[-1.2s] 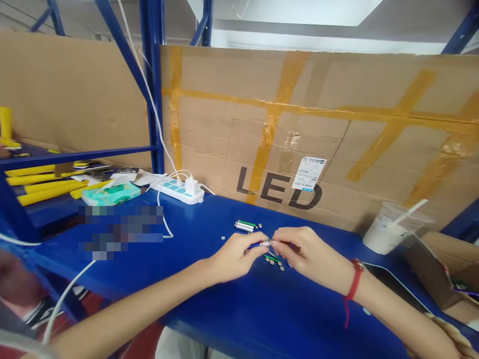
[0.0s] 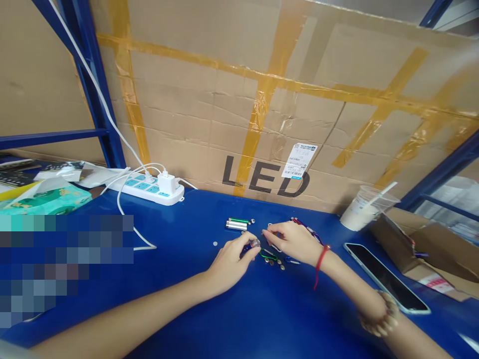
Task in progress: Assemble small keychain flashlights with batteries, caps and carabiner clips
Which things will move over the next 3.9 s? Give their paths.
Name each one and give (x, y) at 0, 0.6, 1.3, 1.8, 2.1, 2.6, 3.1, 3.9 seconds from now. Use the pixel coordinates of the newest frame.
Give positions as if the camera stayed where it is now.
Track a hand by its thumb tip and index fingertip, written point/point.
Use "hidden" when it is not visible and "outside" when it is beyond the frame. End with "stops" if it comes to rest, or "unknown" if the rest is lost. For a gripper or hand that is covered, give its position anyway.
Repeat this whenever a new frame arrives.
blue flashlight body: (250, 245) (255, 246) (254, 244) (254, 248) (256, 250) (256, 253) (259, 262) (260, 262)
small metal end cap: (252, 220) (251, 219) (263, 225) (283, 226) (288, 224) (271, 242) (270, 260) (269, 260)
left hand: (258, 247)/(259, 250) (260, 248)/(262, 253) (260, 245)/(262, 252) (263, 249)/(265, 255) (266, 251)/(266, 257) (266, 253)/(269, 256) (264, 263)/(267, 270) (268, 265)/(270, 266)
right hand: (262, 232)/(274, 248) (254, 221)/(250, 221) (266, 233)/(261, 226) (284, 221)/(273, 226) (288, 223)/(279, 224) (273, 241)/(269, 241) (272, 256)/(269, 262) (270, 260)/(275, 271)

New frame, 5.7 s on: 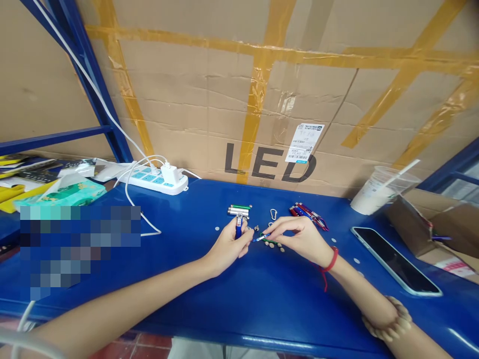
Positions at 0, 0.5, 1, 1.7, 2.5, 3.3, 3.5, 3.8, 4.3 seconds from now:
blue flashlight body: (239, 226) (238, 225) (244, 232) (253, 234) (254, 235) (252, 237) (254, 236) (294, 210) (290, 212)
small metal end cap: (239, 217) (239, 217) (248, 227) (257, 233) (260, 233) hidden hidden hidden hidden
blue carabiner clip: (263, 237) (259, 237) (258, 245) (263, 227) (263, 229) (265, 232) (272, 232) hidden hidden
left hand: (258, 225)/(244, 232) (256, 225)/(242, 230) (255, 231)/(247, 242) (256, 236)/(257, 238) (257, 237)/(258, 239) (257, 238)/(257, 237) (258, 241)/(255, 234) (250, 234)/(250, 227) (242, 228)/(246, 225)
right hand: (268, 236)/(267, 243) (264, 242)/(258, 235) (256, 249)/(251, 249) (267, 229)/(263, 236) (265, 235)/(260, 234) (259, 236)/(251, 224) (263, 229)/(255, 229) (293, 208)/(289, 210) (295, 222)/(295, 222)

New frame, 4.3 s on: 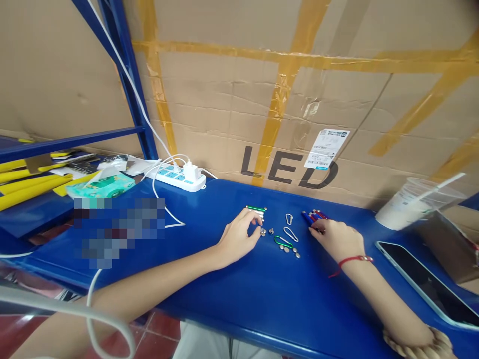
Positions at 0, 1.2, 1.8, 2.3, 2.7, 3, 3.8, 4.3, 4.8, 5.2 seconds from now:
silver flashlight body: (256, 217) (252, 222) (267, 226) (270, 233) (270, 232) (268, 233) (264, 229) (266, 231) stops
button cell battery: hidden hidden (280, 244) (286, 233) (280, 235) (277, 238) hidden hidden hidden hidden
button cell battery: hidden hidden hidden hidden hidden hidden hidden (278, 261) (287, 221) (278, 233)
left hand: (258, 228)/(262, 226) (251, 220)/(252, 219) (268, 232)/(272, 227) (271, 238)/(275, 237) (272, 239)/(276, 238) (271, 238)/(275, 234) (266, 233)/(271, 229) (265, 236)/(271, 231) (269, 236)/(272, 231) (272, 236)/(275, 230)
right hand: (313, 229)/(312, 229) (274, 248)/(272, 239) (278, 247)/(276, 241) (286, 234)/(283, 226) (284, 234)/(281, 231) (283, 240)/(280, 236) (296, 260)/(296, 251) (278, 259)/(276, 261) (290, 229)/(284, 228) (287, 237)/(278, 236)

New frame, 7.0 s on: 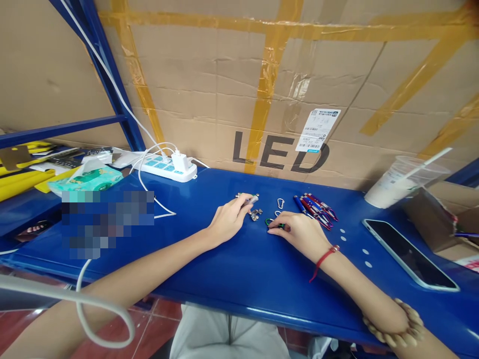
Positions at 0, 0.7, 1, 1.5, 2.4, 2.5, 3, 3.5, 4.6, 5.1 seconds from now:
silver flashlight body: (251, 200) (254, 204) (255, 205) (255, 204) (261, 212) (263, 214) (260, 214) (245, 200) (248, 207) (250, 208)
button cell battery: hidden hidden hidden (269, 225) (276, 209) (273, 211) (269, 215) hidden hidden hidden
left hand: (250, 203)/(254, 200) (254, 207)/(259, 201) (256, 209)/(259, 202) (257, 208)/(258, 203) (261, 215)/(263, 210) (262, 216)/(264, 211) (261, 217)/(263, 214) (250, 200)/(251, 202) (254, 206)/(256, 211) (256, 209)/(256, 213)
right hand: (270, 228)/(270, 230) (270, 226)/(268, 227) (270, 226)/(268, 227) (273, 228)/(267, 225) (282, 212)/(275, 211) (282, 215)/(272, 214) (276, 216)/(272, 216) (284, 207)/(283, 210) (265, 218)/(260, 220) (263, 222)/(267, 226)

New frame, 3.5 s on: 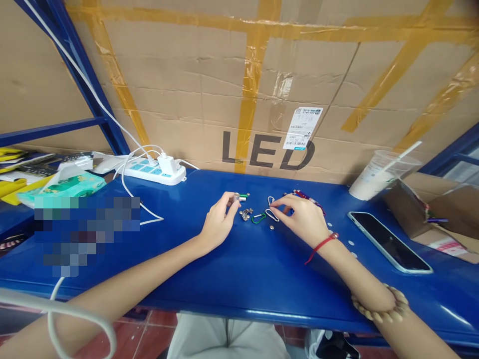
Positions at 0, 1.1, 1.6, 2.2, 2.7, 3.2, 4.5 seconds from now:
silver flashlight body: (234, 200) (237, 208) (240, 208) (249, 216) (252, 222) (253, 232) (254, 235)
small metal end cap: hidden (250, 216) (253, 222) (257, 213) (258, 219) (258, 231) (259, 235)
left hand: (239, 201)/(240, 202) (242, 206)/(245, 212) (245, 209)/(245, 213) (250, 218)/(256, 220) (251, 223)/(258, 222) (253, 235)/(255, 239) (253, 234)/(256, 235)
right hand: (273, 206)/(272, 209) (255, 218)/(250, 220) (253, 222)/(257, 225) (259, 213)/(256, 213) (259, 218)/(260, 220) (256, 229)/(263, 237) (252, 239)/(261, 245)

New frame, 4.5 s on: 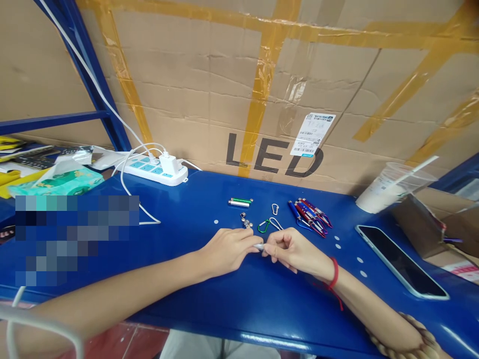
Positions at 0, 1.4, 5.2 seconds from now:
silver flashlight body: (257, 246) (254, 230) (245, 223)
small metal end cap: (263, 247) (261, 230) (254, 218)
left hand: (257, 246)/(259, 246) (253, 231)/(261, 231) (248, 222)/(255, 218)
right hand: (256, 252)/(265, 258) (265, 232)/(262, 230) unknown

